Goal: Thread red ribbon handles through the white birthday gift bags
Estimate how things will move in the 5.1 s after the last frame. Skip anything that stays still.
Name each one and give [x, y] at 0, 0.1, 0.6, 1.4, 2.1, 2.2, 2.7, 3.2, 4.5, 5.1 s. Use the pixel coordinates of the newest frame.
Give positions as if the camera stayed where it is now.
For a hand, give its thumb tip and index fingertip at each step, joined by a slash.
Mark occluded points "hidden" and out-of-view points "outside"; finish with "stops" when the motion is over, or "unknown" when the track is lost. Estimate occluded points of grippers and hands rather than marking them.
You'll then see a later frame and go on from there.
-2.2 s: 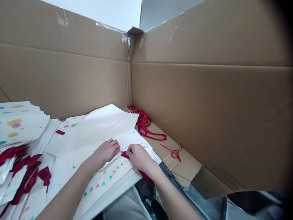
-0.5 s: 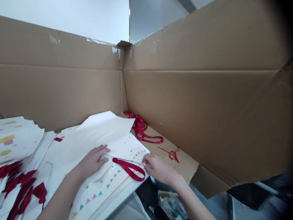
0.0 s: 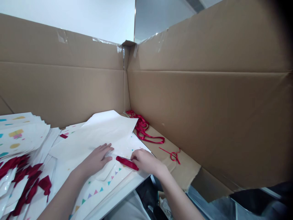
white birthday gift bag: [94, 144] [94, 144] [94, 145] [94, 143] [101, 145] [111, 147] [115, 149] [113, 151] [119, 146] [118, 146]
red ribbon handle: [127, 163] [126, 164] [126, 164] [115, 159] [129, 155] [82, 154] [71, 167] [88, 156] [117, 156] [117, 163]
thin metal threading rod: [129, 159] [127, 160] [144, 169] hidden hidden hidden hidden hidden hidden hidden
left hand: [111, 157]/[114, 150] [111, 157]/[114, 150] [111, 157]/[113, 150] [110, 154]/[112, 151] [105, 146]/[107, 148] [87, 146]/[88, 149] [80, 160]/[77, 164] [79, 164]/[75, 167] [79, 165]/[82, 161] unknown
right hand: [137, 161]/[133, 166] [134, 160]/[130, 164] [157, 177]/[155, 177] [120, 157]/[121, 154] [125, 157]/[124, 154] [136, 151]/[133, 149] [145, 138]/[144, 136] [145, 137]/[144, 136] [145, 137]/[144, 136] [147, 136]/[145, 135]

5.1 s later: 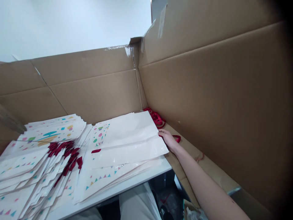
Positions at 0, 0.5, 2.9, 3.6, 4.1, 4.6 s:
white birthday gift bag: [128, 141] [129, 140] [121, 146] [123, 151] [123, 150] [115, 152]
red ribbon handle: [96, 151] [96, 151] [96, 151] [96, 151] [89, 161] [85, 160]
thin metal threading rod: hidden hidden [106, 115] [92, 156] [94, 160] [115, 161]
right hand: [157, 134]/[156, 132] [159, 135]/[156, 133] [155, 138]/[154, 134] [155, 138]/[155, 137] [156, 137]/[155, 136] [152, 140]/[150, 136]

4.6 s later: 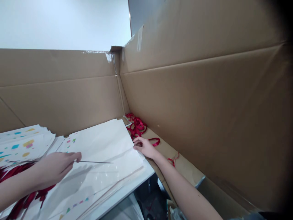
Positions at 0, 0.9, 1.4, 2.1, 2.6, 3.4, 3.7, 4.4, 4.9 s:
white birthday gift bag: [94, 168] [95, 162] stops
thin metal threading rod: [95, 178] [150, 167] [154, 161] [147, 162] [148, 161] [149, 160] [149, 159] [149, 160] [142, 157]
red ribbon handle: hidden hidden [136, 136] [138, 133] [123, 116] hidden hidden [84, 148] [93, 149]
right hand: [135, 147]/[134, 143] [138, 139]/[136, 139] [143, 134]/[140, 134] [140, 136]/[140, 135] [140, 136]/[140, 134] [141, 135]/[141, 134] [140, 135]/[141, 134] [136, 137]/[135, 137] [124, 131]/[122, 129]

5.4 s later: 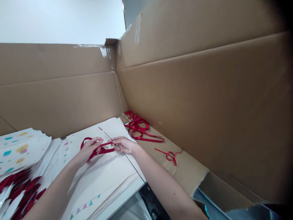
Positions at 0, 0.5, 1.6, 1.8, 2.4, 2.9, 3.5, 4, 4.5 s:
thin metal threading rod: [126, 156] [128, 155] [128, 136] [110, 135] [110, 139] stops
left hand: [103, 142]/[103, 144] [64, 146]/[63, 146] [83, 146]/[84, 146] [84, 147]/[86, 147] [91, 151]/[94, 150] [92, 152]/[95, 150] [93, 153]/[96, 149] [91, 151]/[91, 151] [92, 150]/[92, 146]
right hand: [113, 144]/[109, 142] [119, 137]/[117, 134] [114, 137]/[108, 135] [114, 136]/[110, 135] [113, 140]/[108, 140] [114, 140]/[109, 141] stops

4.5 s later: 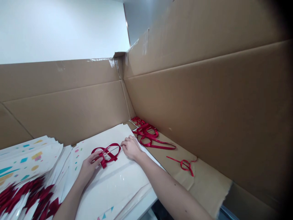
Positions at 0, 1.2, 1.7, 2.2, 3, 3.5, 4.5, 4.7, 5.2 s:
white birthday gift bag: [111, 170] [111, 170] [111, 170] [111, 170] [102, 174] [71, 174] [93, 159] [92, 157] [89, 156]
thin metal threading rod: [120, 146] [118, 145] [133, 148] [133, 131] [135, 151] [146, 155] [181, 167] [181, 170] [177, 169]
red ribbon handle: [107, 154] [107, 153] [102, 155] [106, 155] [112, 148] [128, 139] [129, 150] stops
left hand: [103, 156]/[102, 152] [101, 155]/[101, 155] [95, 151]/[97, 151] [92, 154]/[88, 154] [80, 168]/[84, 156] [65, 142]/[75, 135] [114, 170]/[118, 165] stops
right hand: [123, 145]/[121, 147] [122, 147]/[117, 147] [110, 151]/[107, 150] [118, 141]/[118, 142] [113, 161]/[112, 159] [133, 150]/[131, 146] [129, 168]/[127, 174] [130, 169]/[129, 173] [130, 169]/[127, 170]

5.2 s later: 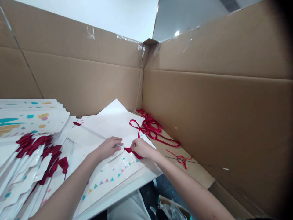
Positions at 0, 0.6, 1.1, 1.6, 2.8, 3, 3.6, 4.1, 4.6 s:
thin metal threading rod: [179, 159] [180, 167] [176, 175] [151, 161] [126, 151] [133, 156] [134, 156] [128, 151] [128, 152]
red ribbon handle: [137, 134] [137, 135] [143, 134] [143, 135] [145, 135] [145, 136] [144, 136] [145, 136] [142, 137]
left hand: [121, 147]/[123, 146] [118, 149]/[122, 146] [119, 148]/[122, 145] [116, 148]/[119, 144] [117, 148]/[120, 139] stops
right hand: [135, 150]/[131, 150] [133, 150]/[131, 148] [131, 150]/[128, 152] [135, 151]/[132, 154] [134, 151]/[131, 155] [141, 158]/[140, 161] [138, 156]/[137, 160] [131, 151]/[128, 153] [135, 152]/[132, 157]

